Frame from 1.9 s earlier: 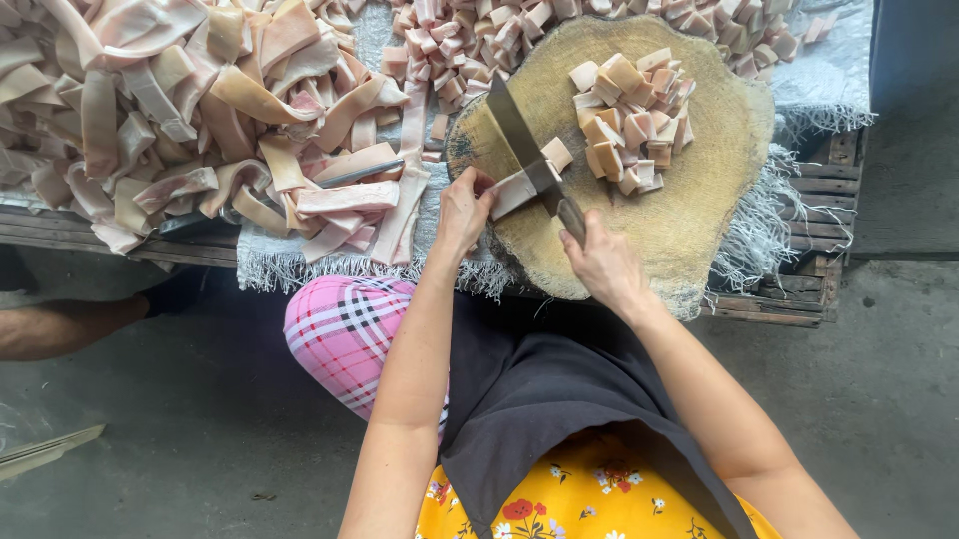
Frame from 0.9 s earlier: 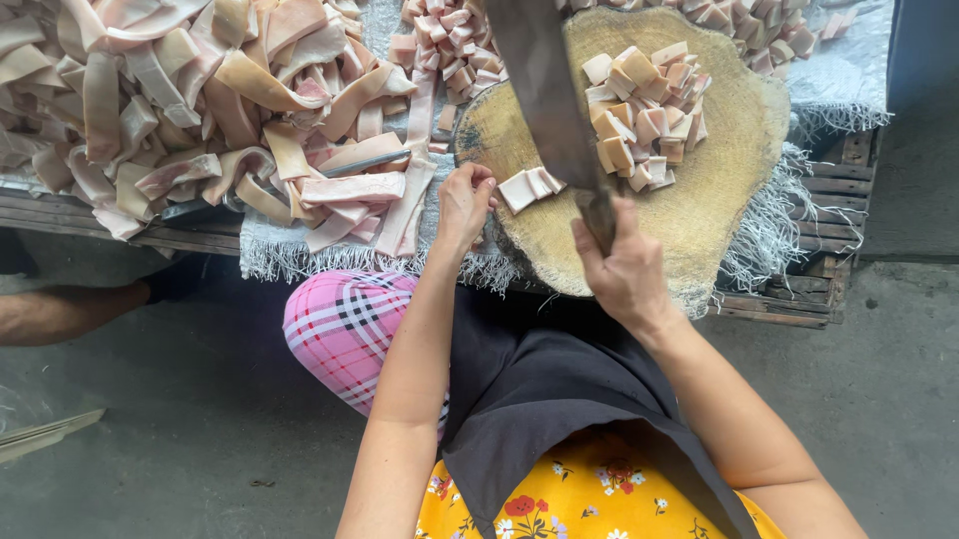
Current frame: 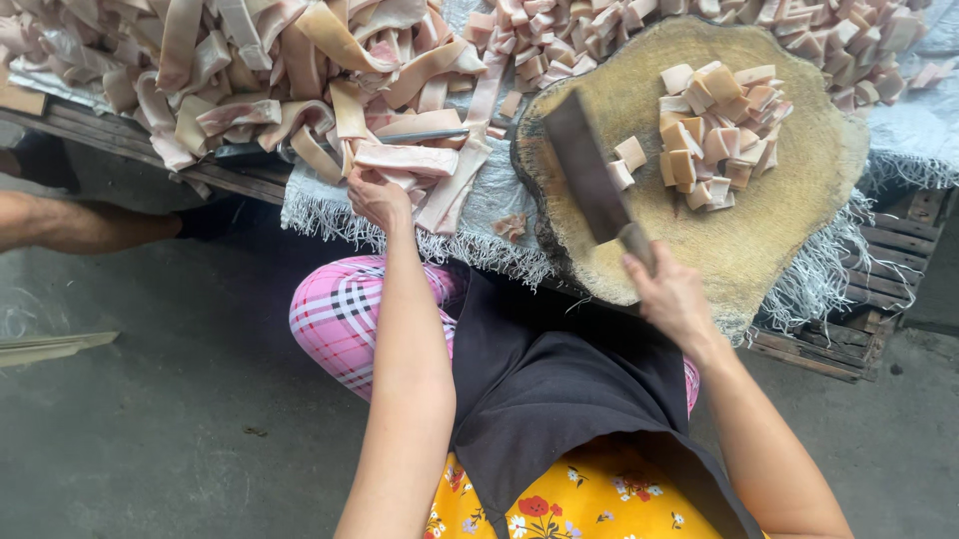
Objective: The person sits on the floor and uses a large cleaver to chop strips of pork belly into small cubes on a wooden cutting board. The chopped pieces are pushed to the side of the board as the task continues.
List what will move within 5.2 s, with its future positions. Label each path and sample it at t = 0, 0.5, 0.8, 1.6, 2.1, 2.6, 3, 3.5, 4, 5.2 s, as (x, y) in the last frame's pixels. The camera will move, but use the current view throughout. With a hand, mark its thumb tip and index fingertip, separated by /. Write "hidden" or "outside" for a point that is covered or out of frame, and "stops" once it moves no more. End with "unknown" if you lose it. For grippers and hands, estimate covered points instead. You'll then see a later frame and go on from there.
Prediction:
large steel cleaver: (589, 174) (672, 148) (674, 146) (729, 92) (672, 97) (631, 132) (682, 89) (741, 97) (669, 106) (634, 125)
pale pork belly strip: (394, 189) (397, 182) (510, 134) (576, 170) (571, 171) (564, 176) (577, 175) (594, 176) (588, 181) (584, 183)
small heap of pork cubes: (719, 132) (733, 127) (756, 122) stops
left hand: (379, 171)/(361, 168) (413, 190)/(399, 191) (483, 151)/(479, 125) (514, 176)/(510, 170) (517, 181)/(512, 176) (520, 182)/(516, 177) (535, 179)/(530, 174) (562, 183)/(560, 180) (563, 180)/(562, 173) (554, 180)/(554, 171)
right hand: (627, 256)/(644, 250) (677, 238)/(703, 239) (677, 237)/(703, 238) (714, 203)/(730, 204) (681, 203)/(697, 206) (651, 215)/(670, 217) (666, 203)/(685, 198) (720, 200)/(737, 201) (678, 216)/(699, 211) (651, 229)/(668, 226)

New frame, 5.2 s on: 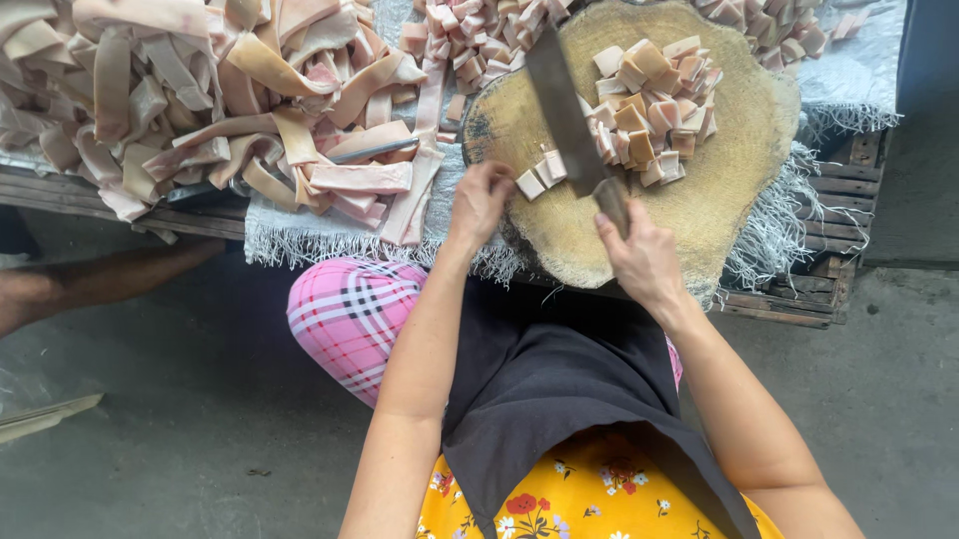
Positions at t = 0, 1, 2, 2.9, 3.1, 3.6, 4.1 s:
large steel cleaver: (569, 120) (611, 138) (569, 90) (552, 94) (548, 126) (681, 82) (629, 99)
pale pork belly strip: (411, 195) (423, 178) (524, 172) (507, 172) (507, 175) (541, 169) (537, 175)
left hand: (505, 182)/(504, 173) (422, 171)/(412, 169) (477, 185)/(470, 181) (462, 187)/(461, 178) (462, 188)/(460, 179) (499, 183)/(498, 174) (501, 184)/(501, 174)
right hand: (600, 218)/(617, 212) (632, 226)/(657, 219) (592, 197)/(611, 191) (582, 200)/(602, 189) (581, 211)/(604, 202) (673, 174)/(691, 170) (646, 200)/(663, 201)

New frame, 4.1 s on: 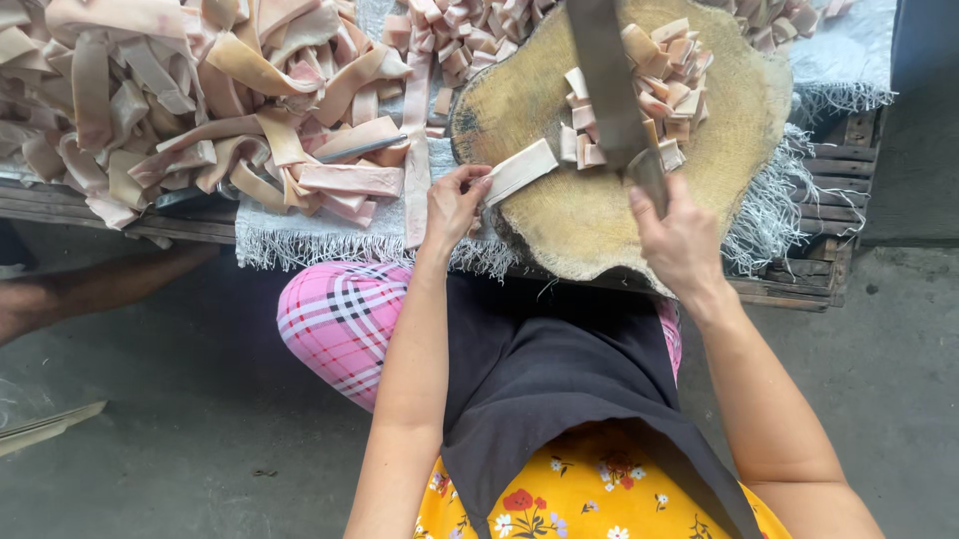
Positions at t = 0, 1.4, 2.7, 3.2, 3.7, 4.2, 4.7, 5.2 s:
large steel cleaver: (611, 90) (634, 85) (583, 89) (571, 138) (546, 145) (539, 108) (579, 99) (590, 147)
small heap of pork cubes: (653, 93) (653, 93) (653, 93) (653, 93) (653, 93) (653, 93) (653, 93) (632, 104)
left hand: (488, 180)/(488, 171) (517, 169)/(507, 151) (487, 179)/(483, 168) (496, 178)/(495, 166) (513, 173)/(508, 167) (490, 159)/(489, 149) (451, 165)/(447, 146) (432, 200)/(417, 201)
right hand: (632, 191)/(650, 192) (646, 199)/(656, 198) (606, 212)/(620, 198) (601, 222)/(621, 213) (579, 227)/(599, 220) (578, 226)/(597, 216) (602, 213)/(618, 214) (620, 239)/(641, 235)

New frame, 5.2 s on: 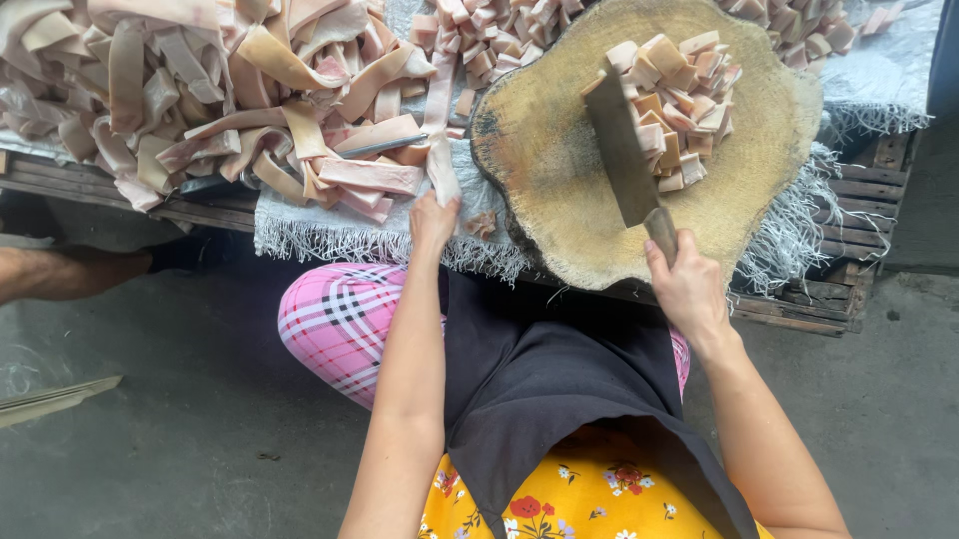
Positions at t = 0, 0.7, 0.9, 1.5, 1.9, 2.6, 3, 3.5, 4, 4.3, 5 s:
large steel cleaver: (623, 150) (637, 147) (635, 147) (627, 117) (580, 134) (585, 128) (562, 139) (611, 96) (653, 88) (570, 145) (568, 147)
pale pork belly strip: (444, 172) (513, 184) (533, 170) (547, 170) (540, 177) (540, 178) (542, 180) (554, 183) (549, 180) stops
left hand: (457, 194)/(441, 194) (495, 189)/(483, 183) (529, 161)/(533, 163) (507, 174)/(500, 176) (508, 181)/(499, 183) (515, 179)/(509, 181) (529, 177)/(517, 177) (543, 174)/(525, 176) (528, 184)/(519, 178) stops
right hand: (647, 245)/(669, 243) (652, 234)/(672, 232) (650, 234)/(674, 234) (648, 223)/(667, 213) (610, 219)/(634, 204) (618, 218)/(644, 193) (597, 221)/(620, 214) (613, 218)/(636, 198) (653, 199)/(672, 194) (597, 229)/(619, 227) (602, 237)/(623, 234)

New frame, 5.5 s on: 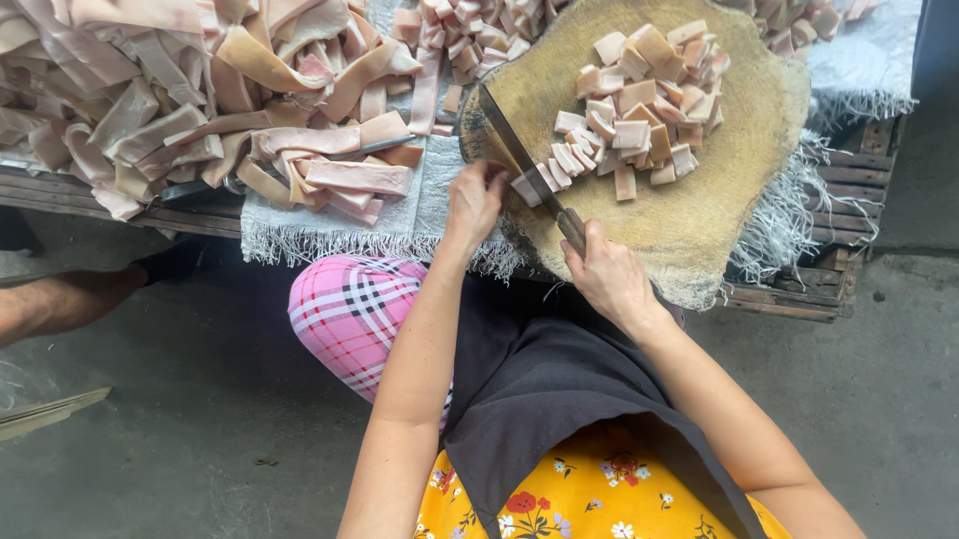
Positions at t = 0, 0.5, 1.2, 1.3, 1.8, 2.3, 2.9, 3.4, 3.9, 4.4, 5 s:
large steel cleaver: (523, 157) (553, 92) (603, 140) (598, 136) (599, 121) (617, 61) (617, 56) (578, 86) (558, 112) (541, 140) (521, 146)
pale pork belly strip: (529, 187) (520, 162) hidden hidden hidden hidden hidden hidden hidden hidden hidden
pink pork belly strip: (424, 91) (424, 91) (433, 83) (435, 85) (515, 120) (523, 167) (522, 160) (524, 164) (524, 166) (518, 173) (528, 173)
left hand: (505, 172)/(501, 170) (485, 159)/(478, 121) (451, 112)/(428, 110) (454, 112)/(437, 109) (493, 131)/(498, 128) (485, 175)/(477, 173) (489, 175)/(485, 173) (498, 173)/(495, 167) (500, 173)/(501, 167) (501, 172)/(495, 163) (514, 172)/(507, 162)
right hand: (564, 237)/(588, 229) (585, 215)/(598, 216) (632, 224)/(656, 222) (628, 223)/(652, 219) (630, 208)/(651, 202) (619, 180)/(635, 173) (620, 171)/(641, 158) (607, 195)/(626, 182) (596, 209)/(617, 200) (585, 225)/(603, 217) (562, 231)/(586, 220)

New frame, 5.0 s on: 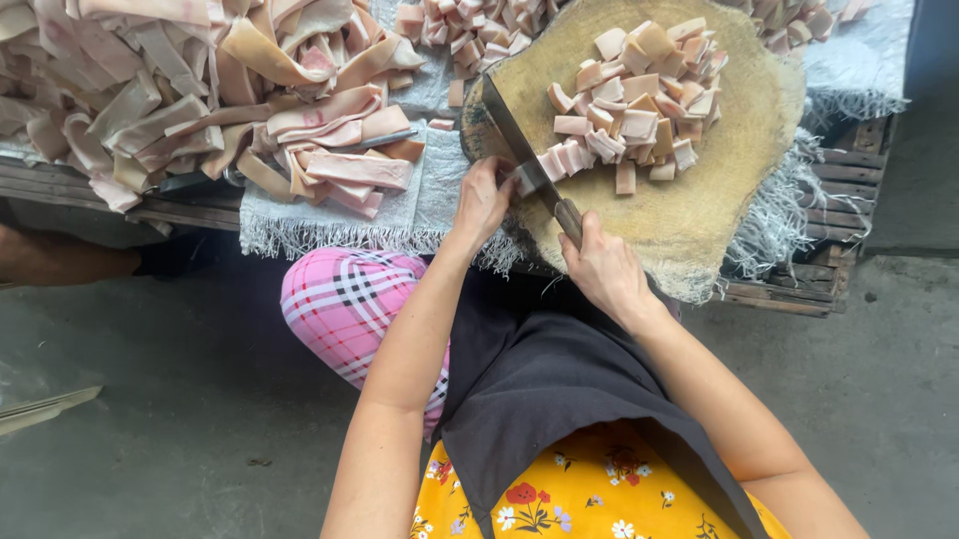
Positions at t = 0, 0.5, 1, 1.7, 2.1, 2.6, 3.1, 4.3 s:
large steel cleaver: (521, 150) (527, 139) (589, 130) (597, 121) (598, 110) (554, 118) (630, 65) (581, 105)
pink pork belly strip: (358, 168) (358, 168) (361, 168) (464, 110) (525, 160) (517, 165) (515, 161) (525, 169)
left hand: (514, 176)/(507, 166) (458, 152)/(447, 129) (359, 169)/(350, 154) (451, 139)/(428, 113) (484, 182)/(476, 170) (477, 178)/(473, 173) (482, 178)/(478, 173) (505, 174)/(504, 168)
right hand: (563, 235)/(587, 224) (577, 241)/(594, 236) (625, 214)/(652, 204) (626, 210)/(651, 199) (623, 204)/(639, 197) (588, 202)/(612, 195) (619, 172)/(636, 162) (613, 204)/(633, 196)

